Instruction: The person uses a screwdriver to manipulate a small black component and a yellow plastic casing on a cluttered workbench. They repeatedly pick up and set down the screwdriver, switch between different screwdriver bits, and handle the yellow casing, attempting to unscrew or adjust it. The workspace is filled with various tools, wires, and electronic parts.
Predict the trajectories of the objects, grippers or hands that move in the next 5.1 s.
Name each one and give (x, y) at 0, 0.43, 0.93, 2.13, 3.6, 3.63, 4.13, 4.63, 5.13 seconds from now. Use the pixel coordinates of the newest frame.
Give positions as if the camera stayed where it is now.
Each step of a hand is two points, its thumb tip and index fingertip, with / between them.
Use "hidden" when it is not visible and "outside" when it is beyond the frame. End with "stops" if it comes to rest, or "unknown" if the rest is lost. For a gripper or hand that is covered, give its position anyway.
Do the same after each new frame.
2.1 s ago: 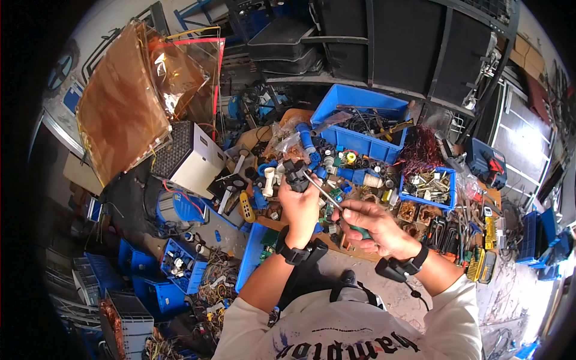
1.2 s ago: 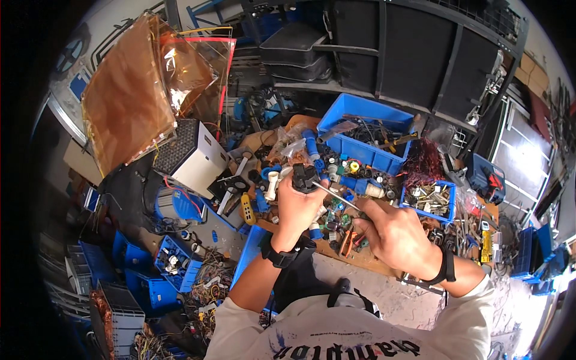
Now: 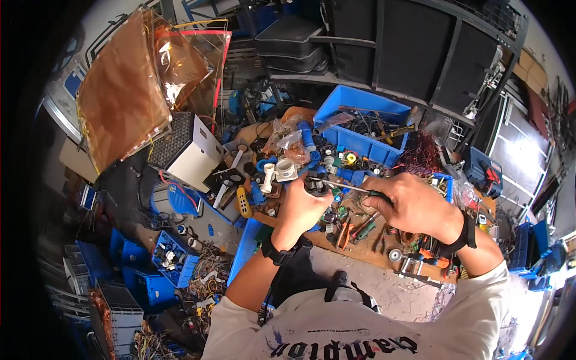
green-handled screwdriver: (364, 191) (370, 171) (382, 195) (389, 218) (391, 224) (390, 224) (379, 225) (366, 218) (358, 219)
black cylindrical plug body: (315, 187) (322, 197) (309, 186) (316, 191) (316, 196) (316, 195) (312, 195) stops
left hand: (328, 192)/(324, 185) (323, 201)/(316, 189) (333, 195)/(328, 191) (337, 204)/(338, 195) (340, 207)/(331, 193) (340, 206)/(331, 192) (330, 190)/(316, 181) (328, 196)/(316, 184) (327, 194)/(318, 188)
right hand: (371, 203)/(368, 191) (386, 183)/(389, 173) (390, 211)/(391, 197) (399, 236)/(402, 218) (407, 247)/(408, 224) (406, 247)/(407, 224) (389, 247)/(392, 227) (378, 237)/(381, 221) (362, 229)/(357, 235)

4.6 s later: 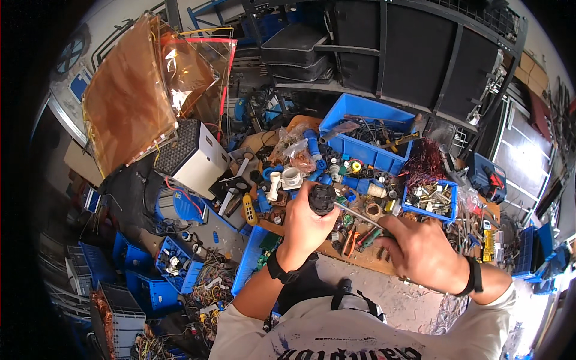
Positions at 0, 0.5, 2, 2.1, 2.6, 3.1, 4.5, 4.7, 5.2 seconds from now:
green-handled screwdriver: (373, 224) (366, 225) (361, 224) (357, 224) (356, 228) (361, 220) (365, 200) (376, 197) (379, 197)
black cylindrical plug body: (321, 201) (319, 199) (310, 195) (307, 195) (308, 198) (315, 195) (322, 199) (331, 208) (331, 197)
left hand: (337, 204)/(324, 192) (336, 201)/(327, 195) (328, 194)/(316, 186) (324, 193)/(313, 186) (328, 198)/(319, 193) (338, 195)/(330, 194) (336, 204)/(328, 193) (338, 210)/(332, 200) (350, 209)/(346, 204)
right hand: (385, 243)/(389, 227) (370, 235)/(365, 241) (374, 242)/(376, 228) (367, 242)/(369, 228) (356, 239)/(354, 239) (362, 234)/(362, 221) (373, 211)/(370, 202) (380, 206)/(378, 198) (386, 208)/(390, 199)

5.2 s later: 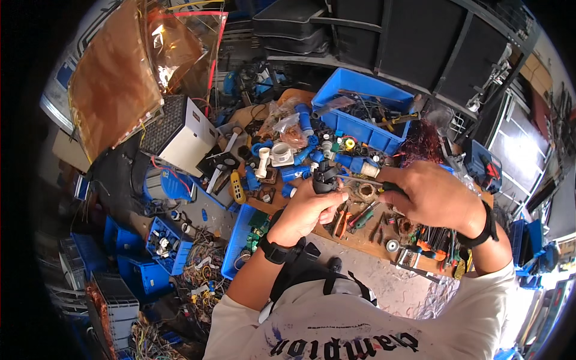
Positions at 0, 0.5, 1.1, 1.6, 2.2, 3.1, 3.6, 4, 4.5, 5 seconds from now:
green-handled screwdriver: (380, 184) (383, 185) (405, 182) (350, 175) (359, 181) (368, 160) (356, 163) (351, 177) (351, 188) (366, 169)
black cylindrical plug body: (324, 181) (319, 185) (316, 177) (341, 188) (339, 197) (337, 187) (333, 180) (333, 186) (329, 200) (303, 213)
left hand: (346, 195)/(341, 189) (344, 205)/(339, 194) (327, 181)/(321, 161) (335, 202)/(331, 181) (359, 211)/(350, 189) (344, 192)/(337, 173) (345, 187)/(336, 167) (344, 194)/(336, 173) (345, 211)/(340, 194) (334, 227)/(322, 209)
right hand: (388, 198)/(392, 188) (389, 200)/(383, 193) (389, 209)/(401, 196) (337, 204)/(345, 179) (353, 202)/(349, 182) (349, 174)/(354, 169) (337, 187)/(343, 166) (343, 194)/(341, 166) (353, 205)/(338, 183) (355, 192)/(343, 179)

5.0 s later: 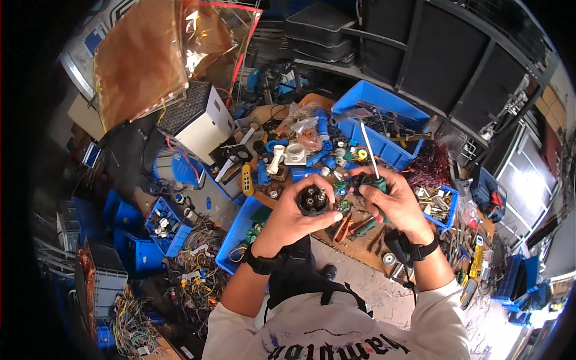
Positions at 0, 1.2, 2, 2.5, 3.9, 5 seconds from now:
green-handled screwdriver: (375, 169) (315, 203) (231, 204) (265, 187) (395, 224) (363, 193)
black cylindrical plug body: (312, 201) (203, 229) (194, 240) (247, 184) (371, 225) (354, 194)
metal plug pins: hidden hidden hidden hidden (370, 182) (338, 195)
left hand: (339, 218)/(330, 200) (214, 225)/(208, 223) (203, 236)/(194, 229) (247, 191)/(240, 169) (361, 166)/(365, 167) (346, 178)/(353, 189)
right hand: (363, 189)/(353, 176) (306, 192)/(308, 195) (227, 216)/(224, 208) (258, 192)/(260, 189) (373, 235)/(376, 217) (349, 206)/(360, 182)

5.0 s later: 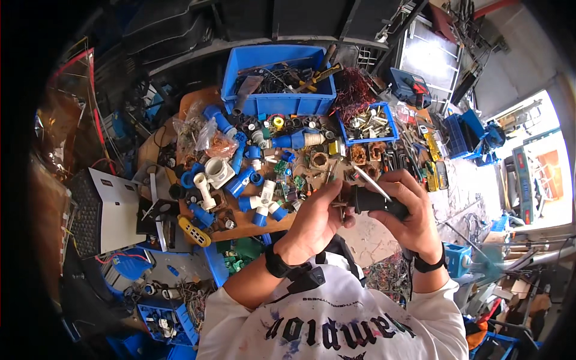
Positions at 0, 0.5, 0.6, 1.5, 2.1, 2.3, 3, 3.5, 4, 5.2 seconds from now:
green-handled screwdriver: (383, 193) (391, 188) (394, 189) (416, 192) (424, 198) (426, 199) (450, 208) (479, 217) (464, 190) (377, 207)
black cylindrical plug body: (373, 201) (369, 204) (373, 206) (400, 208) (405, 216) (407, 216) (436, 221) (469, 221) (454, 192) (251, 217)
metal plug pins: (340, 204) (322, 195) (323, 193) (334, 188) (342, 189) (343, 191) (316, 179) (358, 128) hidden hidden
left hand: (335, 181)/(350, 188) (322, 182)/(332, 168) (321, 180)/(332, 167) (330, 166)/(351, 156) (341, 164)/(362, 157) (341, 164)/(361, 159) (315, 167)/(321, 166) (357, 120)/(363, 131) (372, 149)/(371, 144) (238, 220)/(250, 207)
right hand: (374, 214)/(374, 186) (379, 213)/(375, 186) (381, 214)/(377, 187) (409, 217)/(401, 197) (413, 223)/(409, 201) (414, 225)/(411, 202) (440, 229)/(438, 216) (472, 227)/(471, 218) (460, 198)/(454, 188) (368, 216)/(365, 205)

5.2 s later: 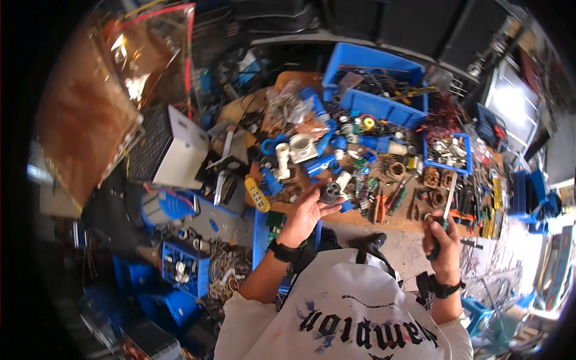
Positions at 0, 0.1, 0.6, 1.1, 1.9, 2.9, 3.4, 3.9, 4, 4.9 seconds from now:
green-handled screwdriver: (445, 219) (447, 221) (462, 240) (470, 259) (462, 251) (457, 257) (451, 250) (454, 258) (454, 258) (456, 263)
black cylindrical plug body: (330, 193) (316, 202) (267, 213) (252, 177) hidden hidden hidden hidden hidden hidden
yellow plastic button casing: (256, 194) (256, 194) (256, 194) (256, 194) (256, 193) (250, 184) (250, 184) (250, 184) (250, 184) (257, 189)
blue plastic connector housing: (271, 182) (271, 182) (271, 182) (271, 182) (271, 182) (263, 177) (264, 163) (261, 174) (267, 171) (275, 178)
left hand: (317, 191)/(332, 184) (303, 201)/(314, 197) (265, 204)/(267, 206) (257, 174)/(251, 178) (258, 194)/(247, 197) (258, 174)/(264, 177) (253, 165)/(264, 164) (270, 180)/(261, 179) (273, 179)/(263, 177) (271, 199)/(254, 202)
right hand: (435, 224)/(435, 214) (439, 226)/(439, 219) (459, 233)/(458, 226) (468, 255)/(469, 248) (460, 246)/(460, 241) (454, 253)/(454, 248) (449, 247)/(448, 241) (451, 255)/(451, 250) stops

